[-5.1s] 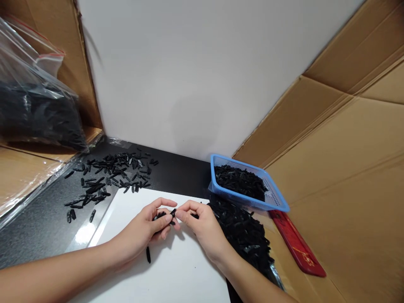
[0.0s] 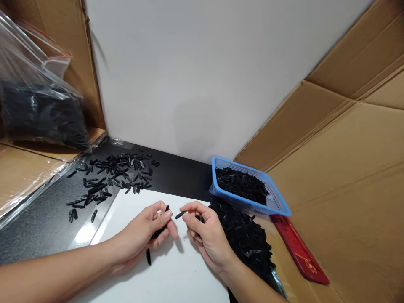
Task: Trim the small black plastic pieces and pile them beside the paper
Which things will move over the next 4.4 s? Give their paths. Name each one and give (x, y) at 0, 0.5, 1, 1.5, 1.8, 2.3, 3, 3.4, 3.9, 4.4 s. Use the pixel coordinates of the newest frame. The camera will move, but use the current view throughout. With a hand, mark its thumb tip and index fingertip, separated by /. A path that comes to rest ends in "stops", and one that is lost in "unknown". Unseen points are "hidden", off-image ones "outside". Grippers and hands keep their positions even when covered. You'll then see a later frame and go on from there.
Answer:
handful of black plastic pieces: (158, 231) (158, 233) (159, 242) (159, 242) (160, 239) (163, 222) (159, 239) (159, 241) (158, 241) (160, 235)
handful of black plastic pieces: (199, 219) (199, 232) (194, 234) (199, 231) (200, 230) (191, 234) (199, 225) (198, 226) (198, 218) (200, 224)
left hand: (177, 208)/(171, 224) (179, 212)/(180, 222) (181, 216)/(181, 239) (176, 234)/(183, 230) (181, 222)/(182, 224) (180, 220)/(182, 209) (180, 218)/(185, 214) (183, 216)/(174, 230) (181, 228)/(180, 225) (179, 217)/(181, 212)
right hand: (182, 214)/(181, 211) (187, 208)/(186, 211) (182, 210)/(177, 216) (184, 208)/(180, 211) (187, 207)/(181, 207) (180, 211)/(183, 223) (187, 209)/(187, 217) (190, 206)/(191, 218) (183, 211)/(183, 215) (186, 208)/(184, 210)

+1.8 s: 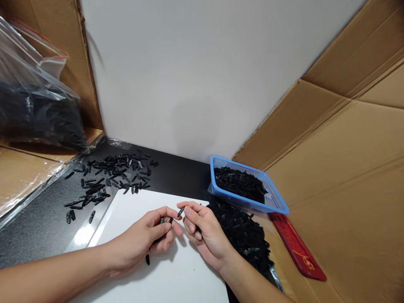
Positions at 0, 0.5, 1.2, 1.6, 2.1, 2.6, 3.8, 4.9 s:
handful of black plastic pieces: (158, 239) (161, 222) (157, 239) (157, 241) (155, 241) (157, 235) (160, 232) (156, 229)
handful of black plastic pieces: (198, 229) (189, 234) (197, 224) (195, 225) (196, 217) (197, 223) (199, 216) (198, 226)
left hand: (179, 222)/(180, 224) (178, 220)/(180, 209) (177, 218)/(182, 214) (181, 216)/(171, 229) (179, 228)/(177, 225) (177, 217)/(179, 211) (177, 209)/(175, 227) (180, 217)/(176, 218)
right hand: (184, 207)/(179, 207) (178, 210)/(181, 223) (184, 209)/(185, 217) (188, 205)/(189, 218) (181, 210)/(181, 215) (184, 208)/(181, 209) (182, 207)/(176, 207) (185, 207)/(182, 208)

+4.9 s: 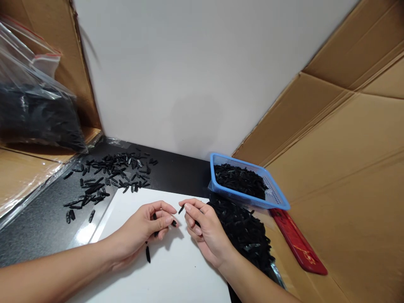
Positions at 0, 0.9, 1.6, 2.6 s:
handful of black plastic pieces: (155, 227) (153, 224) (151, 221) (150, 221)
handful of black plastic pieces: (197, 223) (190, 224) (197, 216) (197, 213)
left hand: (179, 215)/(175, 216) (173, 204)/(172, 219) (170, 202)/(171, 207) (166, 208)/(171, 210)
right hand: (184, 205)/(181, 206) (177, 207)/(182, 217) (179, 209)/(178, 210) (181, 207)/(182, 213)

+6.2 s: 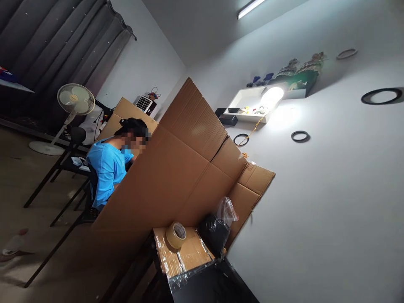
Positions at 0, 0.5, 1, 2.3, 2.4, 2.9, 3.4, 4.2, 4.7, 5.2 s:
handful of black plastic pieces: hidden (239, 302) outside outside outside outside outside outside outside outside

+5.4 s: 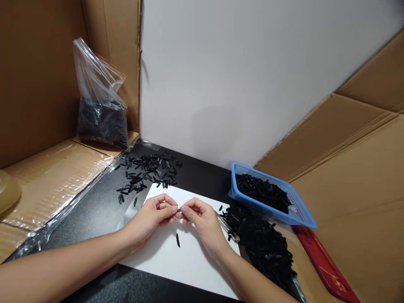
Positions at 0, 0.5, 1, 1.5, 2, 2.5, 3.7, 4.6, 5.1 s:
handful of black plastic pieces: (164, 209) (167, 206) (170, 204) (170, 209) (173, 204) hidden hidden hidden hidden
handful of black plastic pieces: hidden hidden hidden hidden hidden (200, 210) hidden (207, 210) (203, 218)
left hand: (182, 206)/(177, 209) (182, 201)/(182, 201) (186, 204)/(184, 202) (188, 210)/(183, 205) (182, 201)/(181, 203) (188, 208)/(178, 213) (182, 200)/(186, 194) (182, 203)/(177, 204) (182, 204)/(177, 200)
right hand: (181, 206)/(181, 212) (191, 202)/(191, 206) (192, 202)/(191, 202) (186, 201)/(188, 210) (192, 202)/(189, 202) (198, 196)/(197, 208) (179, 208)/(178, 211) (189, 206)/(187, 201) (197, 198)/(197, 211)

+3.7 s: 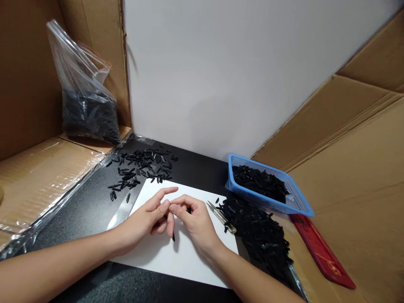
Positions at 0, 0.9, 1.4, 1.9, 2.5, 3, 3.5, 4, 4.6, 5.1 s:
small black plastic piece: (174, 237) (174, 237) (174, 237) (173, 236) (173, 201) (174, 205) (176, 202) (177, 204) (177, 205) hidden
handful of black plastic pieces: hidden (199, 205) (194, 214) (194, 213) (194, 212) (193, 207) hidden hidden hidden (193, 207)
handful of black plastic pieces: hidden hidden hidden hidden hidden hidden (154, 176) (163, 198) (160, 212) (160, 219)
left hand: (172, 196)/(178, 190) (173, 200)/(167, 200) (172, 200)/(168, 196) (176, 226)/(181, 228) (175, 203)/(172, 201) (176, 207)/(170, 206) (159, 185)/(169, 184) (171, 190)/(169, 193) (173, 197)/(171, 203) (176, 197)/(172, 205)
right hand: (169, 204)/(169, 208) (180, 202)/(178, 197) (188, 193)/(189, 206) (186, 195)/(184, 200) (190, 192)/(188, 201) (176, 200)/(177, 204) (180, 198)/(179, 201) (183, 202)/(179, 200) (182, 200)/(179, 201) (177, 201)/(177, 206)

